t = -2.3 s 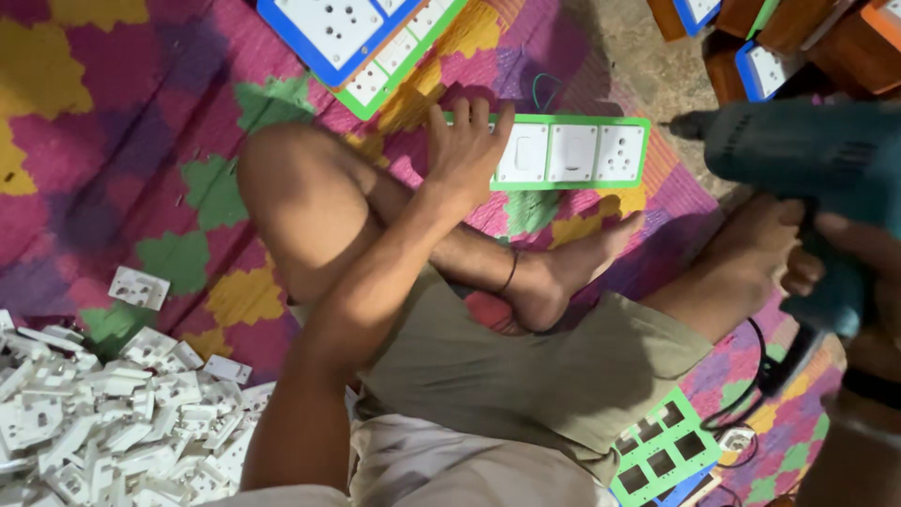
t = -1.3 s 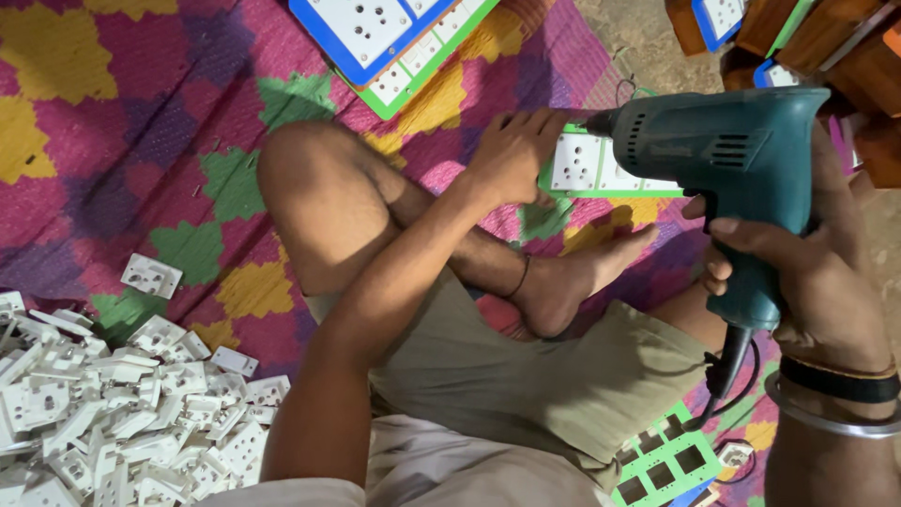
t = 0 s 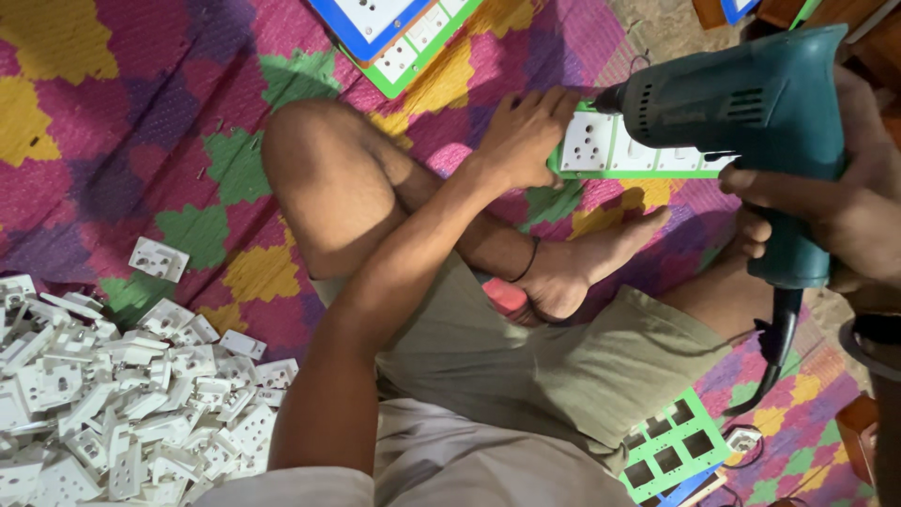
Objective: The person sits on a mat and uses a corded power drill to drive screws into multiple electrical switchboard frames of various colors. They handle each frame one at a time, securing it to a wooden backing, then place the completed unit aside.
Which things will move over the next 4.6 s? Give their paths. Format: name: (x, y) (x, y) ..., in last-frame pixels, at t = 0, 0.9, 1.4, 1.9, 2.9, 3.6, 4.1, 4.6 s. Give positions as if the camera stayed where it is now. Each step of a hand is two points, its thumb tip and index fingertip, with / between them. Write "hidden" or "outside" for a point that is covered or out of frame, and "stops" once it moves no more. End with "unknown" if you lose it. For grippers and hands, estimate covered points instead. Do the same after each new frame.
teal corded power drill: (753, 127) (727, 248) (729, 250) (730, 249) (699, 230) (767, 308) (741, 295) (713, 257)
green-framed switchboard: (641, 144) (656, 139) (658, 140) (656, 137) (656, 129) (719, 132) outside outside
left hand: (554, 189)/(572, 100) (567, 181)/(570, 87) (566, 184)/(568, 87) (566, 183)/(567, 90) (547, 182)/(567, 79) (602, 169)/(648, 62) outside outside
right hand: (738, 181)/(785, 68) (714, 316)/(765, 217) (725, 317)/(771, 217) (721, 312)/(771, 219) (687, 298)/(735, 182) (741, 355)/(733, 309) (719, 329)/(718, 300) (690, 295)/(679, 266)

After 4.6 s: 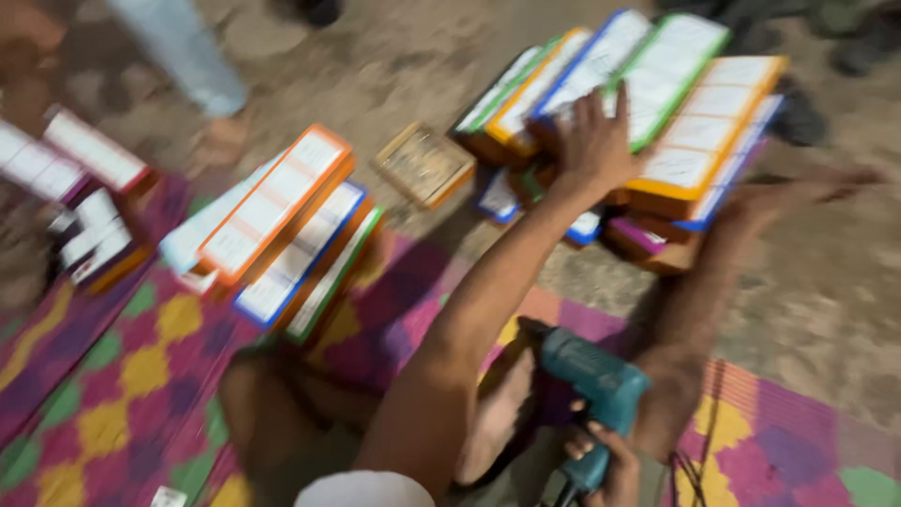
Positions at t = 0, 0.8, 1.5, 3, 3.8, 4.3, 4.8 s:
teal corded power drill: (598, 387) (625, 431) (597, 454) (572, 414) (578, 383) (544, 346) (524, 318)
green-framed switchboard: (655, 87) (658, 159) stops
orange-framed switchboard: (275, 204) (313, 228) (463, 362) (465, 372) stops
left hand: (648, 152)/(614, 85) (338, 262)/(289, 221) (480, 401)/(450, 336) (484, 406)/(457, 346) stops
right hand: (597, 430)/(582, 407) (626, 460)/(620, 427) outside/(624, 431) (567, 466)/(596, 382) (578, 436)/(586, 349) (548, 395)/(553, 315) (530, 351)/(530, 283)

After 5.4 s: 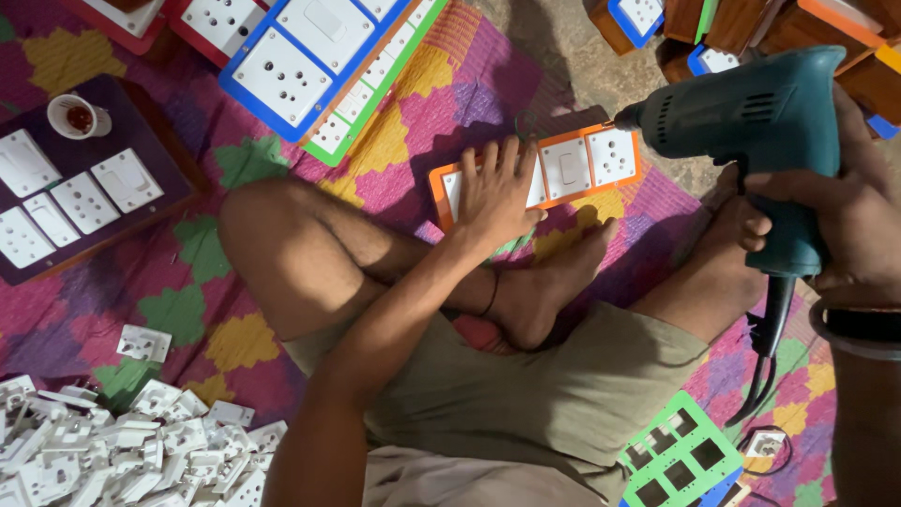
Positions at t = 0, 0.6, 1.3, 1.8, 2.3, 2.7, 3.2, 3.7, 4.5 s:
teal corded power drill: (760, 130) (755, 125) (754, 137) (685, 168) (656, 156) (661, 148) (653, 144) (622, 156) (670, 246)
orange-framed switchboard: (536, 175) (536, 175) (555, 180) (602, 169) (597, 169) (596, 167) (598, 167) (593, 171) (606, 156)
left hand: (538, 217)/(530, 139) (540, 217)/(528, 137) (485, 224)/(481, 163) (532, 208)/(532, 144) (532, 204)/(528, 139) (530, 205)/(526, 135) (530, 200)/(526, 131) (532, 197)/(527, 137) (537, 198)/(519, 126)
right hand: (759, 187)/(797, 83) (747, 182)/(779, 99) (757, 191)/(786, 94) (688, 236)/(713, 119) (668, 223)/(690, 82) (663, 209)/(688, 85) (657, 207)/(677, 87) (634, 218)/(648, 93) (679, 316)/(697, 199)

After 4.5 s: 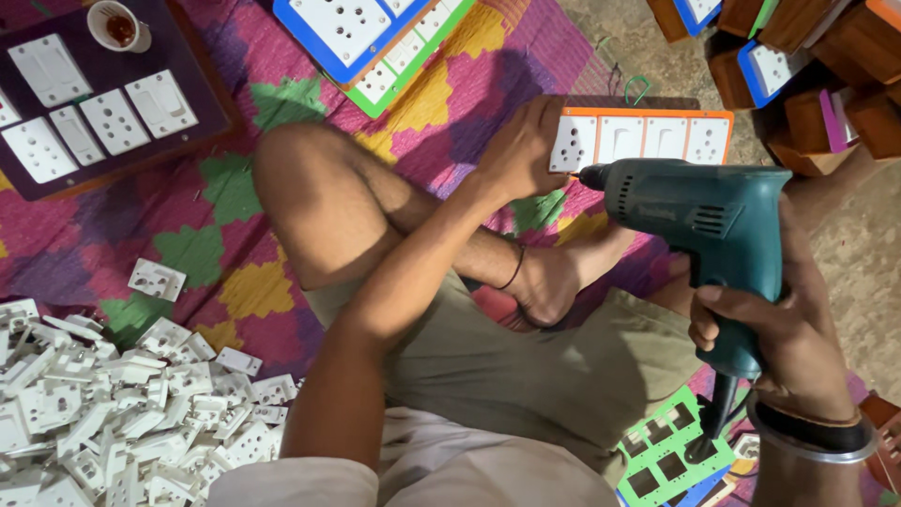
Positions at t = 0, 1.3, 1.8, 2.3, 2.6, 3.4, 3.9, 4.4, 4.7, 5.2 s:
teal corded power drill: (711, 230) (683, 225) (800, 256) (772, 289) (735, 279) (710, 274) (741, 251) (740, 264) (781, 311) (779, 305)
orange-framed switchboard: (642, 141) (637, 137) (655, 137) (671, 146) (789, 117) outside outside outside outside hidden
blue-framed switchboard: (352, 23) (352, 23) (352, 23) (352, 23) (352, 23) (352, 23) outside outside (589, 158) (580, 155)
left hand: (563, 174)/(560, 96) (546, 172)/(558, 90) (556, 170)/(571, 81) (557, 189)/(560, 96) (646, 191)/(636, 109) outside outside (490, 45)/outside (531, 182)/(570, 89) (559, 196)/(578, 109)
right hand: (710, 299)/(746, 186) (676, 292)/(711, 178) (798, 324)/(784, 275) (754, 335)/(748, 291) (707, 307)/(712, 280) (697, 298)/(687, 270) (742, 286)/(719, 246) (720, 292)/(716, 266) (746, 345)/(773, 311) (747, 364)/(837, 277)

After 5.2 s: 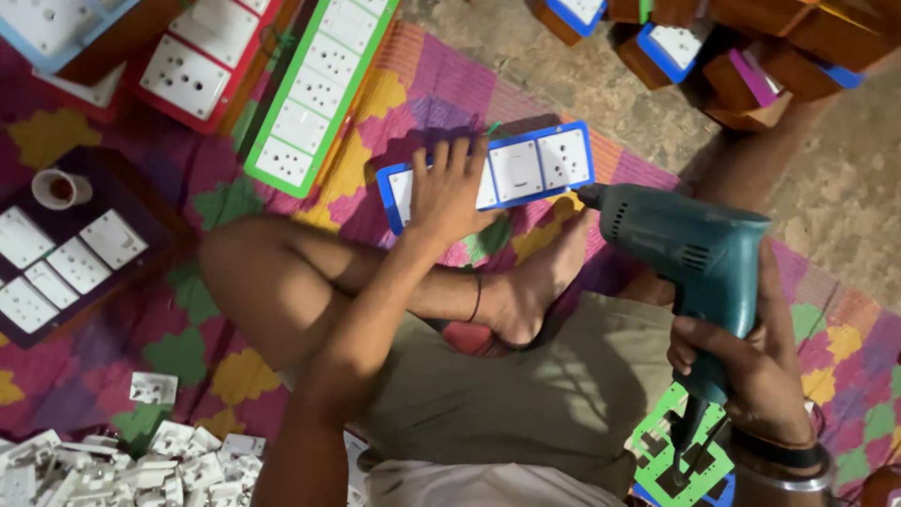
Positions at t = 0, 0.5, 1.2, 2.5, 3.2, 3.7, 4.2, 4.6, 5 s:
teal corded power drill: (697, 261) (694, 256) (693, 252) (687, 213) (683, 125) (690, 121) (683, 108) (676, 107) (686, 116)
blue-framed switchboard: (486, 175) (489, 177) (492, 179) (491, 182) (492, 178) (493, 176) (495, 175) (499, 172) (513, 167)
left hand: (498, 211)/(481, 133) (501, 214)/(482, 136) (502, 217)/(484, 138) (500, 217)/(482, 143) (504, 217)/(482, 140) (504, 213)/(483, 138) (509, 213)/(484, 137) (511, 212)/(488, 138) (460, 222)/(446, 148)
right hand: (683, 327)/(744, 218) (683, 322)/(728, 220) (682, 313)/(718, 218) (691, 270)/(712, 154) (690, 181)/(711, 83) (691, 174)/(707, 90) (685, 163)/(701, 60) (677, 168)/(690, 56) (682, 171)/(699, 60)

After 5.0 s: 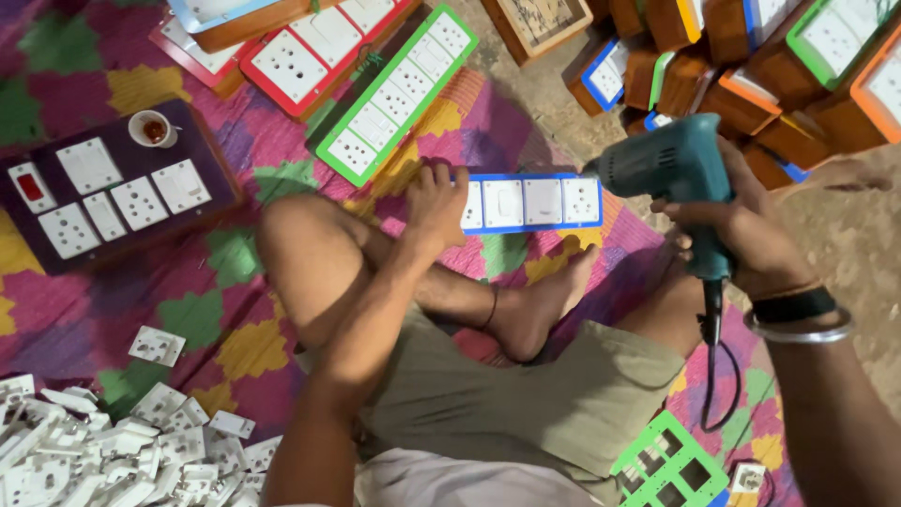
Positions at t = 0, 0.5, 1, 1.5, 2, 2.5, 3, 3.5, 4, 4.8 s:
teal corded power drill: (679, 176) (624, 162) (610, 163) (606, 153) (599, 157) (611, 152) (622, 240) (621, 239) (614, 238) (596, 221)
blue-framed switchboard: (514, 201) (564, 193) (565, 195) (566, 195) (564, 195) (568, 194) (569, 187) (568, 184) (566, 183) (567, 173)
left hand: (459, 241)/(461, 172) (493, 224)/(502, 167) (496, 223)/(503, 167) (498, 221)/(503, 163) (499, 223)/(501, 164) (501, 224)/(503, 159) (505, 219)/(499, 155) (504, 219)/(497, 151) (491, 220)/(499, 150) (491, 215)/(497, 142)
right hand: (673, 216)/(690, 138) (630, 210)/(644, 120) (619, 209)/(630, 116) (609, 200)/(622, 108) (604, 207)/(612, 117) (615, 193)/(624, 103) (631, 294)/(654, 197) (628, 292)/(641, 196) (622, 293)/(634, 202) (606, 275)/(616, 185)

